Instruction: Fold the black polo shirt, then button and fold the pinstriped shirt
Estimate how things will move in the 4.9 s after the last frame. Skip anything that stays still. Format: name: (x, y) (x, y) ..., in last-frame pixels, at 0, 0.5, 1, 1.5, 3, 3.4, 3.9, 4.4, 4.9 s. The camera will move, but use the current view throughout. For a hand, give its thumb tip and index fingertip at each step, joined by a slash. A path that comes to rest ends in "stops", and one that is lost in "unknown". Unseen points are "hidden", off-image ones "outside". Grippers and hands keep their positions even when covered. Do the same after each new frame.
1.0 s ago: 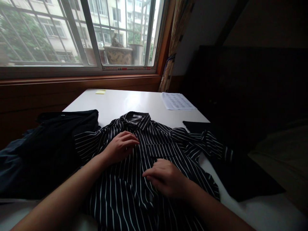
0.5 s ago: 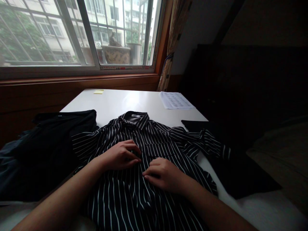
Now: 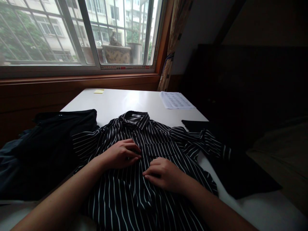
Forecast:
left hand: (137, 158)/(143, 159) (137, 159)/(143, 159) (138, 161)/(146, 159) (137, 160)/(146, 158) (141, 158)/(140, 159) (140, 156)/(139, 157) (137, 151)/(137, 152) (142, 158)/(143, 157) (142, 158)/(143, 157)

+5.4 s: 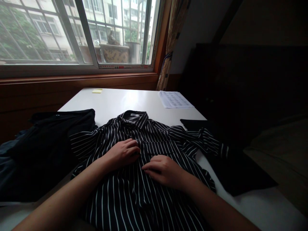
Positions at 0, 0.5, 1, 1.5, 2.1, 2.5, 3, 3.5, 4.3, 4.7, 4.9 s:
left hand: (139, 155)/(140, 153) (135, 147)/(135, 145) (136, 149)/(138, 142) (138, 157)/(139, 159) (141, 170)/(143, 170) (142, 166)/(140, 167) (143, 167)/(135, 172) (144, 169)/(136, 173) stops
right hand: (147, 173)/(143, 171) (152, 167)/(146, 165) (146, 181)/(149, 181) (152, 171)/(149, 166) (152, 165)/(150, 158) (152, 160)/(152, 154) (149, 166)/(150, 159) (151, 162)/(152, 155) (149, 169)/(147, 163) (148, 167)/(148, 161) (149, 165)/(149, 160)

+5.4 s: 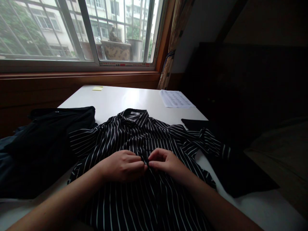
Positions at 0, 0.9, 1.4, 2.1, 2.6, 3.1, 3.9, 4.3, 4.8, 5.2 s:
left hand: (144, 169)/(138, 172) (144, 170)/(140, 171) (143, 169)/(143, 167) (144, 167)/(140, 167) (143, 167)/(140, 168) (142, 167)/(140, 169) (141, 167)/(139, 170) (142, 167)/(140, 171) (142, 169)/(139, 173) (141, 166)/(140, 168)
right hand: (148, 164)/(149, 161) (149, 167)/(149, 161) (148, 171)/(149, 162) (149, 172)/(149, 162) (150, 172)/(150, 163) (148, 165)/(150, 162) (152, 167)/(147, 166) stops

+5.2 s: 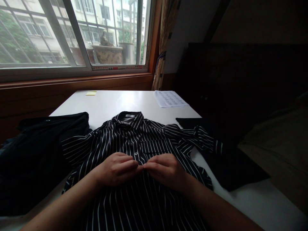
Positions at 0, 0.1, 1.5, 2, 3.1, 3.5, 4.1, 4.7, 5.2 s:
left hand: (137, 169)/(136, 171) (136, 169)/(134, 173) (134, 153)/(134, 154) (133, 153)/(133, 154) (133, 155)/(133, 155) (133, 156)/(132, 156) (133, 155)/(134, 155) (133, 155)/(134, 154) (132, 153)/(132, 152)
right hand: (148, 171)/(145, 169) (148, 170)/(145, 169) (142, 181)/(141, 172) (143, 185)/(141, 183) (144, 174)/(143, 173) (143, 174)/(138, 167) (144, 172)/(142, 169) (143, 171)/(139, 171) (143, 171)/(138, 169)

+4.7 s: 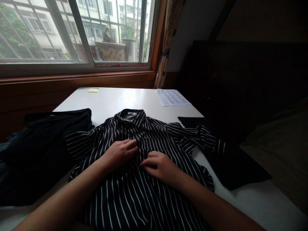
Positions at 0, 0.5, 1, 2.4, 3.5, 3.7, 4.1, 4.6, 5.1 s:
left hand: (135, 152)/(136, 151) (134, 150)/(134, 149) (138, 153)/(141, 147) (136, 149)/(141, 141) (137, 149)/(140, 139) (138, 151)/(140, 138) stops
right hand: (145, 168)/(141, 168) (145, 168)/(140, 165) (145, 168)/(139, 163) (143, 178)/(143, 175) (143, 183)/(139, 168) (143, 189)/(137, 165) (143, 196)/(137, 167) (145, 201)/(137, 166) (145, 199)/(141, 173)

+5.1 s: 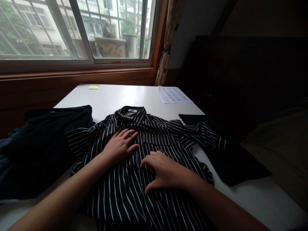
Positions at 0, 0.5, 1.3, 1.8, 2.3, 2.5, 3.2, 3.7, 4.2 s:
right hand: (145, 194)/(142, 169) (145, 193)/(138, 165) (146, 192)/(139, 168) (147, 194)/(138, 165) (145, 190)/(138, 163) (142, 173)/(139, 163) (143, 170)/(141, 163) stops

